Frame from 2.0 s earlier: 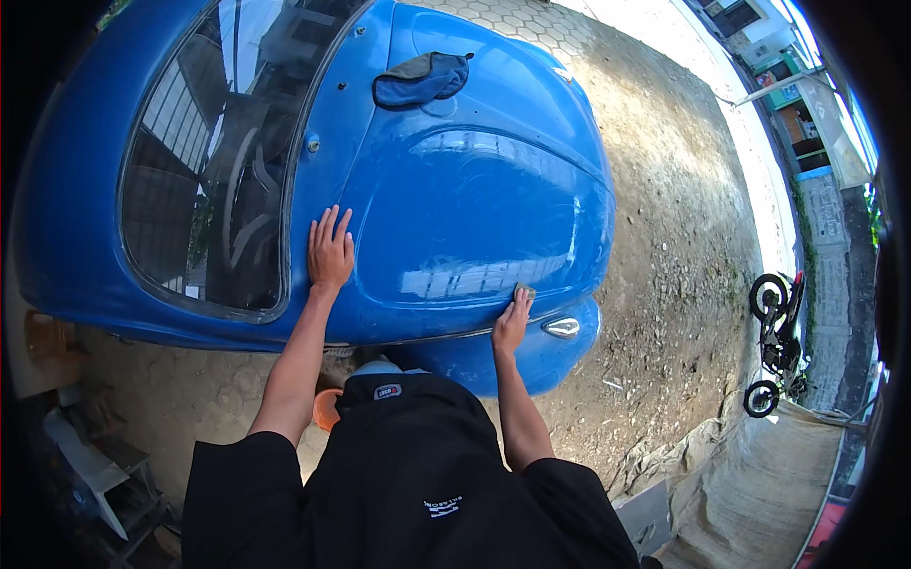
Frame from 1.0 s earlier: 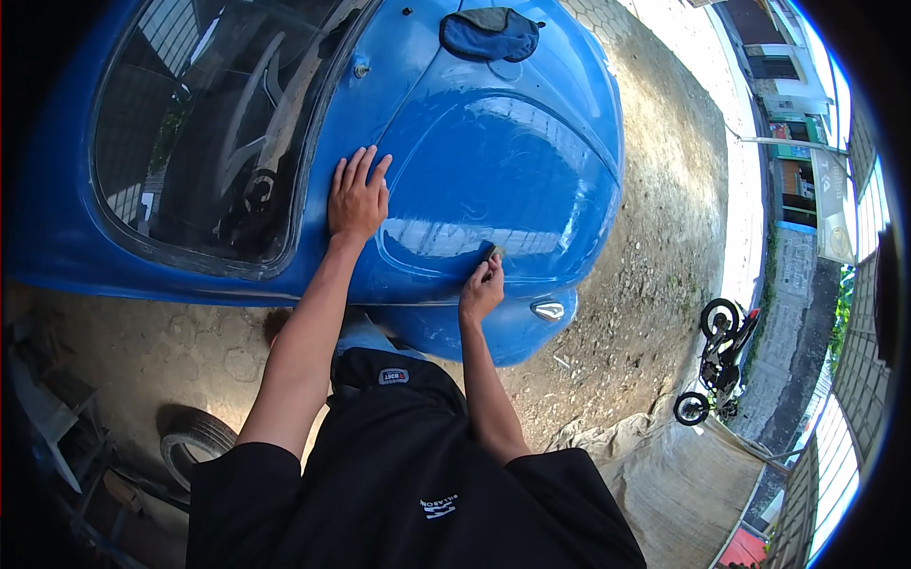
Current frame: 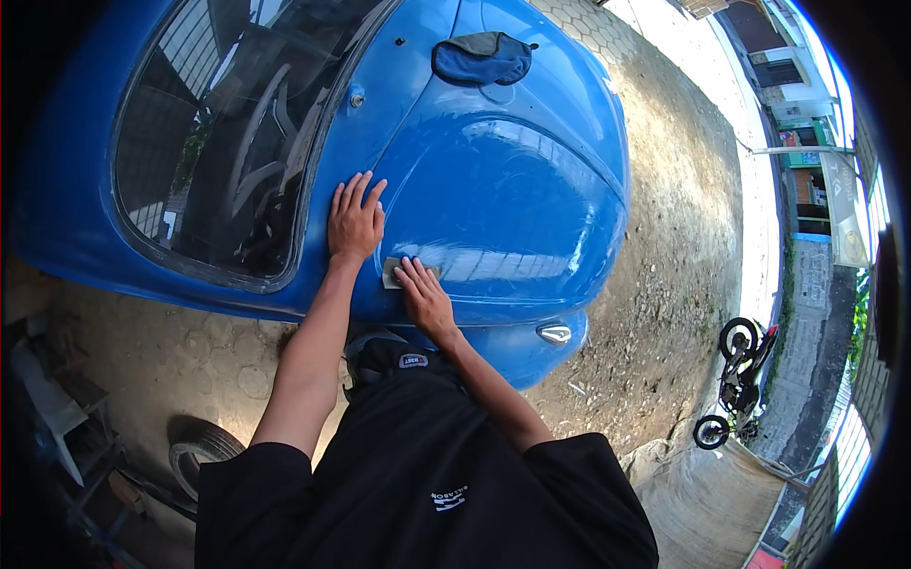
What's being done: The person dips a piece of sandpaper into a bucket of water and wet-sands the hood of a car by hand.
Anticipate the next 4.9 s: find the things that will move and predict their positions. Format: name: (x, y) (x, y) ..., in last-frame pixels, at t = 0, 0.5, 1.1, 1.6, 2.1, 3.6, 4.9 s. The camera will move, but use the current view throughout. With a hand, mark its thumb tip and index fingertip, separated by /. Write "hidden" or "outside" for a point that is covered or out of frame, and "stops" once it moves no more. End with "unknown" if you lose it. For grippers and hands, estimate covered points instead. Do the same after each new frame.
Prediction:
small grey sheet of sandpaper: (407, 273) (518, 209) (521, 210) (545, 208) (554, 188) (503, 138) (448, 152)
right hand: (410, 291)/(403, 270) (503, 229)/(512, 204) (502, 228)/(509, 204) (528, 228)/(536, 201) (536, 202)/(542, 177) (516, 172)/(511, 148) (454, 180)/(440, 150)

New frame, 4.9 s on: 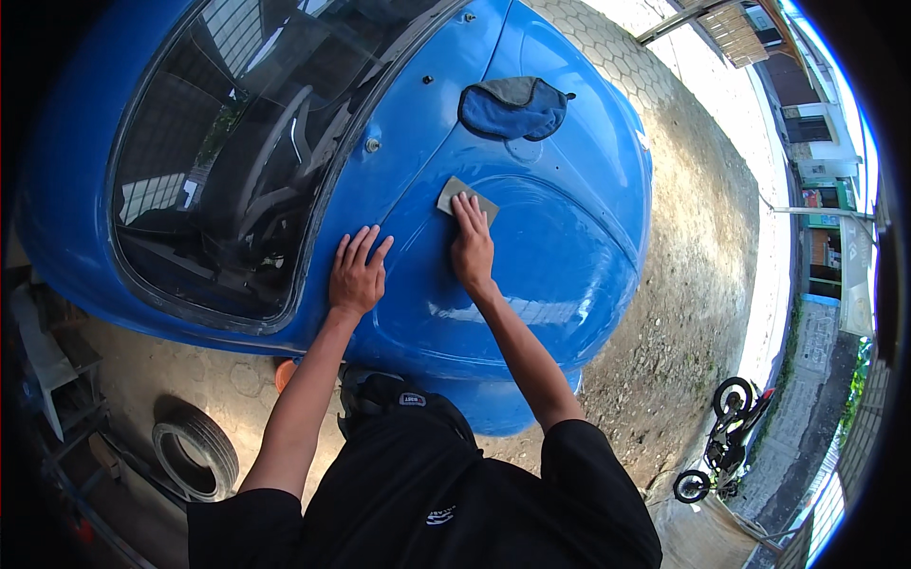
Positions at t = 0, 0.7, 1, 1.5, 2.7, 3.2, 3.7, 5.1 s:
small grey sheet of sandpaper: (467, 203) (418, 213) (422, 199) (397, 210) (425, 338) (386, 303) (406, 356) (487, 348)
left hand: (378, 262)/(389, 237) (384, 259)/(387, 239) (383, 259)/(385, 242) (387, 262)/(388, 242) (377, 246)/(386, 231) (361, 229)/(374, 220) (348, 258)/(355, 242) (323, 228)/(341, 226)
right hand: (469, 233)/(459, 200) (436, 225)/(413, 202) (441, 223)/(418, 198) (422, 218)/(393, 200) (440, 359)/(414, 343) (383, 329)/(372, 303) (405, 374)/(390, 355) (467, 368)/(469, 340)

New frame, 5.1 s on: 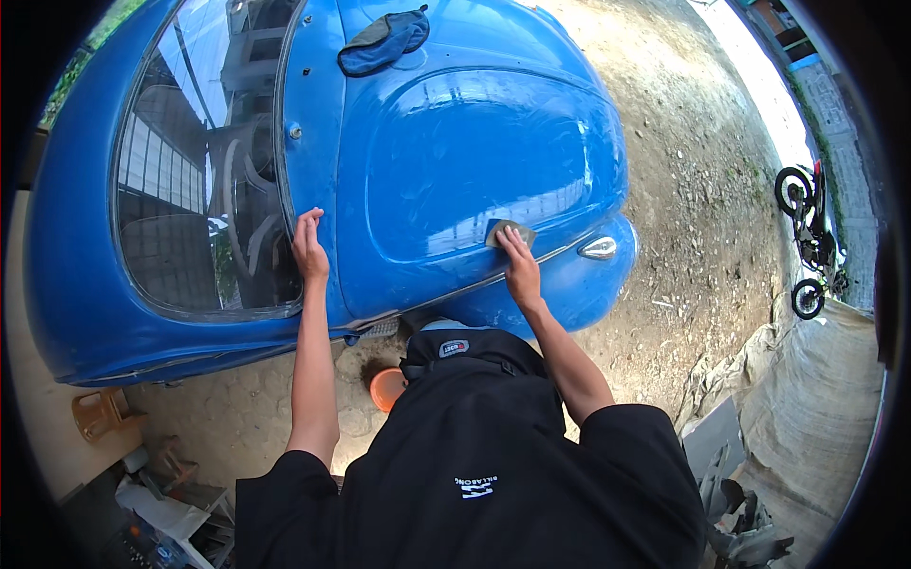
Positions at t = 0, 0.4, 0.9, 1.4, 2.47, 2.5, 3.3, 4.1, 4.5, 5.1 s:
small grey sheet of sandpaper: (510, 235) (504, 259) (489, 260) (524, 233) (557, 231) (571, 231) (572, 230) (548, 221) (507, 220) (495, 182)
left hand: (305, 218)/(320, 210) (329, 224)/(333, 216) (427, 212)/(437, 186) (429, 215)/(438, 187) (424, 223)/(434, 194) (426, 224)/(436, 195) (412, 228)/(421, 197) (408, 234)/(417, 202) (416, 232)/(424, 202) (427, 229)/(435, 200)
right hand: (507, 265)/(489, 237) (514, 284)/(498, 263) (500, 280)/(486, 251) (518, 262)/(528, 226) (537, 260)/(551, 232) (550, 256)/(567, 230) (548, 229)/(568, 232) (529, 224)/(548, 214) (487, 238)/(506, 216) (474, 202)/(492, 178)

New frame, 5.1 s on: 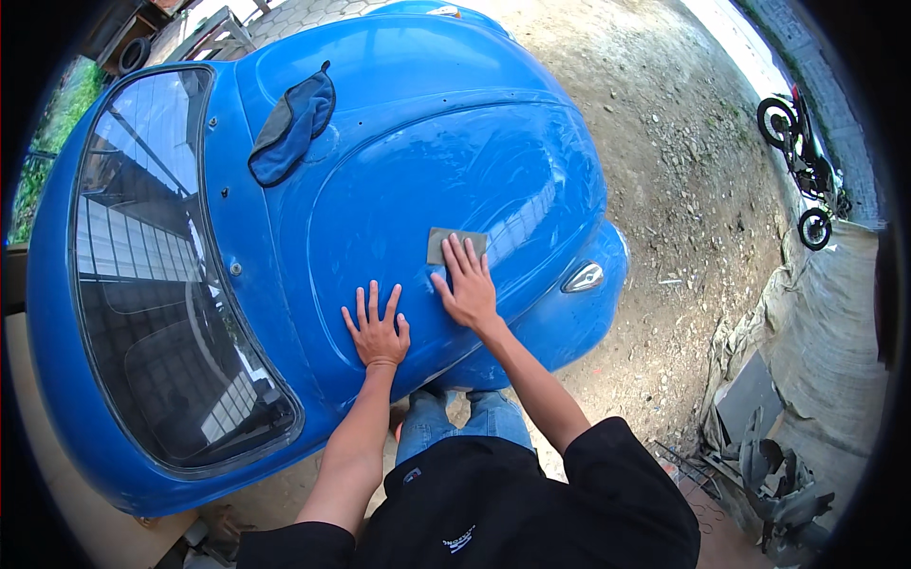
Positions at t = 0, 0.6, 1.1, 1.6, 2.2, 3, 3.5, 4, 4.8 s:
small grey sheet of sandpaper: (457, 248) (464, 191) (460, 294) (454, 260) (463, 152) (394, 190) (410, 236) (421, 239) (489, 202)
left hand: (399, 315)/(399, 285) (407, 315)/(406, 285) (403, 292)/(400, 268) (361, 237)/(359, 209) (371, 244)/(371, 215) unknown
right hand: (440, 277)/(454, 243) (439, 216)/(460, 186) (437, 307)/(450, 274) (439, 315)/(450, 278) (435, 164)/(452, 140) (390, 204)/(390, 172) (399, 257)/(396, 223) (425, 235)/(445, 204) (471, 200)/(507, 184)

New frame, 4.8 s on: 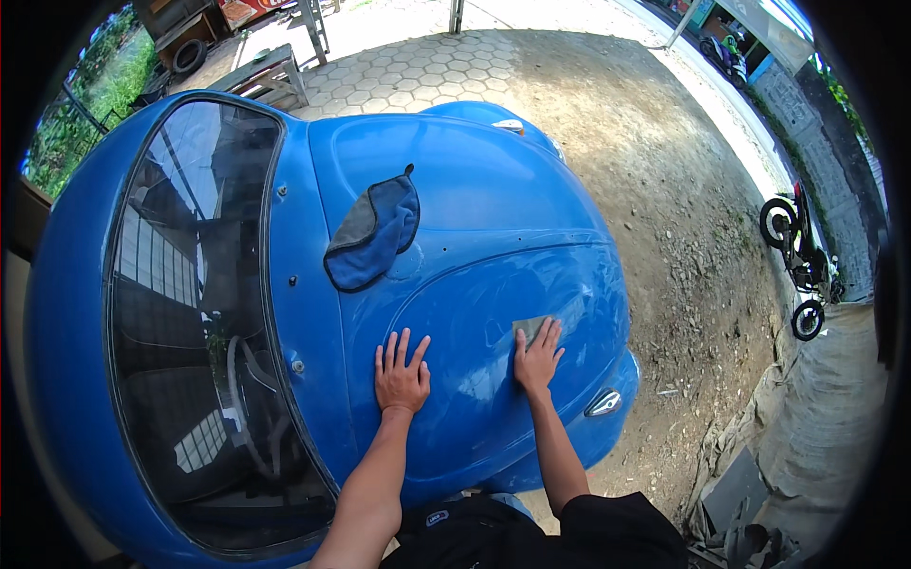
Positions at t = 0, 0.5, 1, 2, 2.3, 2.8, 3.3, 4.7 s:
small grey sheet of sandpaper: (534, 333) (548, 313) (524, 308) (501, 334) (457, 288) (428, 299) (460, 277) (475, 402)
right hand: (520, 330)/(550, 317) (534, 312)/(561, 297) (515, 316)/(535, 288) (498, 345)/(506, 313) (454, 306)/(458, 280) (441, 308)/(433, 285) (464, 288)/(456, 272) (479, 414)/(473, 402)

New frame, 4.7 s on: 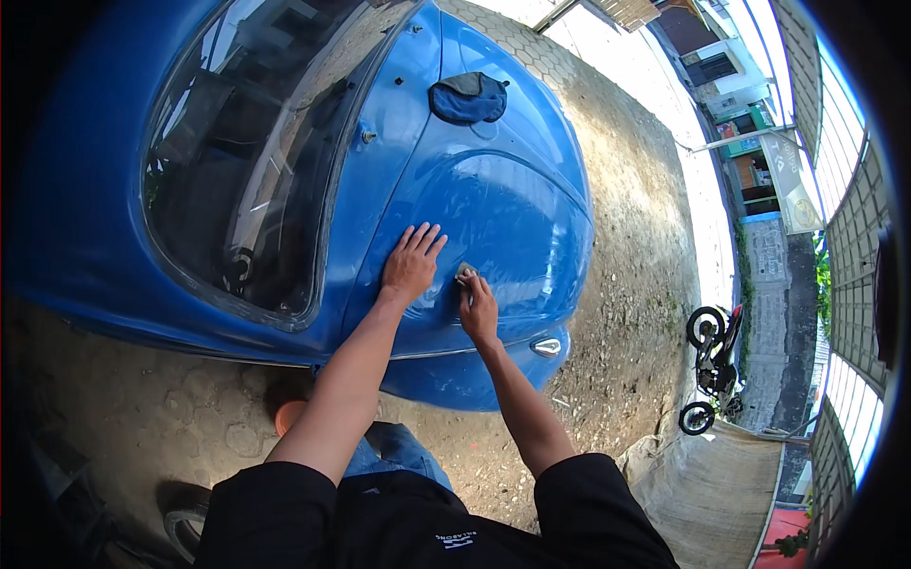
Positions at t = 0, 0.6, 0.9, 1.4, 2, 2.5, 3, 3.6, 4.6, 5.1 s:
small grey sheet of sandpaper: (465, 275) (435, 476) (465, 511) (344, 457) (313, 417) (314, 451) (441, 462) (475, 508) (491, 302) (455, 274)
left hand: (431, 261)/(441, 236) (283, 511)/(275, 505) (275, 556)/(271, 554) (260, 490)/(259, 486) (244, 542)/(247, 541) (245, 499)/(247, 495) (286, 479)/(289, 479) (335, 411)/(337, 409) (378, 301)/(387, 277) (365, 296)/(370, 276)
right hand: (464, 287)/(463, 274) (427, 479)/(431, 470) (446, 521)/(465, 502) (338, 464)/(352, 450) (304, 420)/(309, 412) (316, 451)/(317, 447) (443, 462)/(442, 459) (485, 506)/(480, 501) (460, 309)/(478, 290) (434, 307)/(442, 279)

